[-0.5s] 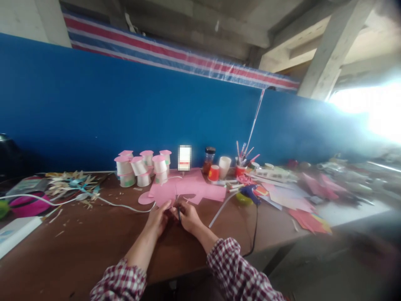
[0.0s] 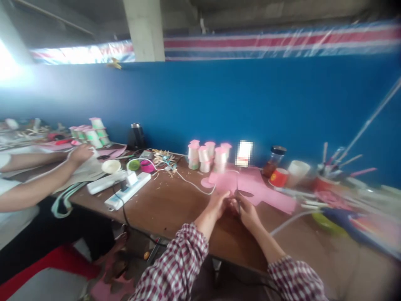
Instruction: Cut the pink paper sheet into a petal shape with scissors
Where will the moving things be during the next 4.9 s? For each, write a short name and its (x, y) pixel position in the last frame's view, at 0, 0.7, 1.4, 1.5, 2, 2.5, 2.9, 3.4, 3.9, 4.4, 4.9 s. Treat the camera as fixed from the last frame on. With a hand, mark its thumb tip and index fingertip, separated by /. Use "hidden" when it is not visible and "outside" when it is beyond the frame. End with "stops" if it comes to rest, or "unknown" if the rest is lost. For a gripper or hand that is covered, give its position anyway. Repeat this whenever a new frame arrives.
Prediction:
black-handled scissors: (237, 197) (238, 200) (244, 187) (244, 187) (240, 190) stops
pink paper petal piece: (228, 186) (228, 189) (233, 178) (233, 178) (231, 180) stops
left hand: (233, 191)/(232, 192) (232, 192)/(231, 192) (232, 177)/(230, 179) (233, 178)/(230, 180) (235, 180)/(234, 184) stops
right hand: (233, 200)/(231, 200) (233, 201)/(231, 199) (240, 183)/(238, 189) (240, 184)/(237, 189) (235, 190)/(233, 191) (235, 191)/(233, 193) stops

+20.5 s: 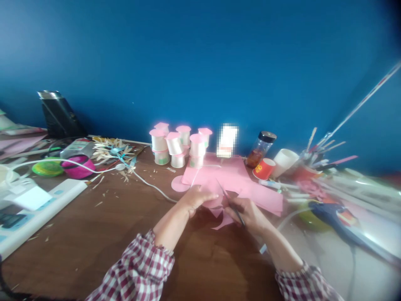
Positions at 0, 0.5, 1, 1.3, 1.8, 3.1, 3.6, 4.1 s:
pink paper petal piece: (212, 191) (212, 190) (212, 182) stops
right hand: (225, 211)/(226, 213) (225, 208)/(226, 213) (218, 202)/(216, 202) stops

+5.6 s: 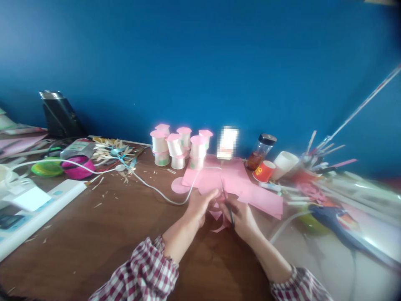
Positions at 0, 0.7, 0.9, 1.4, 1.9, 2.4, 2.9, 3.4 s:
pink paper petal piece: (211, 185) (212, 186) (212, 187) (207, 186) (208, 185) (205, 179) (207, 183) (210, 186)
left hand: (221, 189)/(217, 190) (223, 192)/(217, 190) (221, 192)/(218, 192) (216, 188)/(212, 190) (216, 186)/(214, 186) (211, 182)/(209, 184) (215, 186)/(211, 189) (215, 184)/(212, 185)
right hand: (220, 205)/(219, 208) (223, 205)/(224, 210) (223, 205)/(225, 211) (226, 199)/(225, 204) (220, 204)/(220, 201) (222, 208)/(223, 197) (221, 211)/(226, 211) (223, 201)/(222, 194)

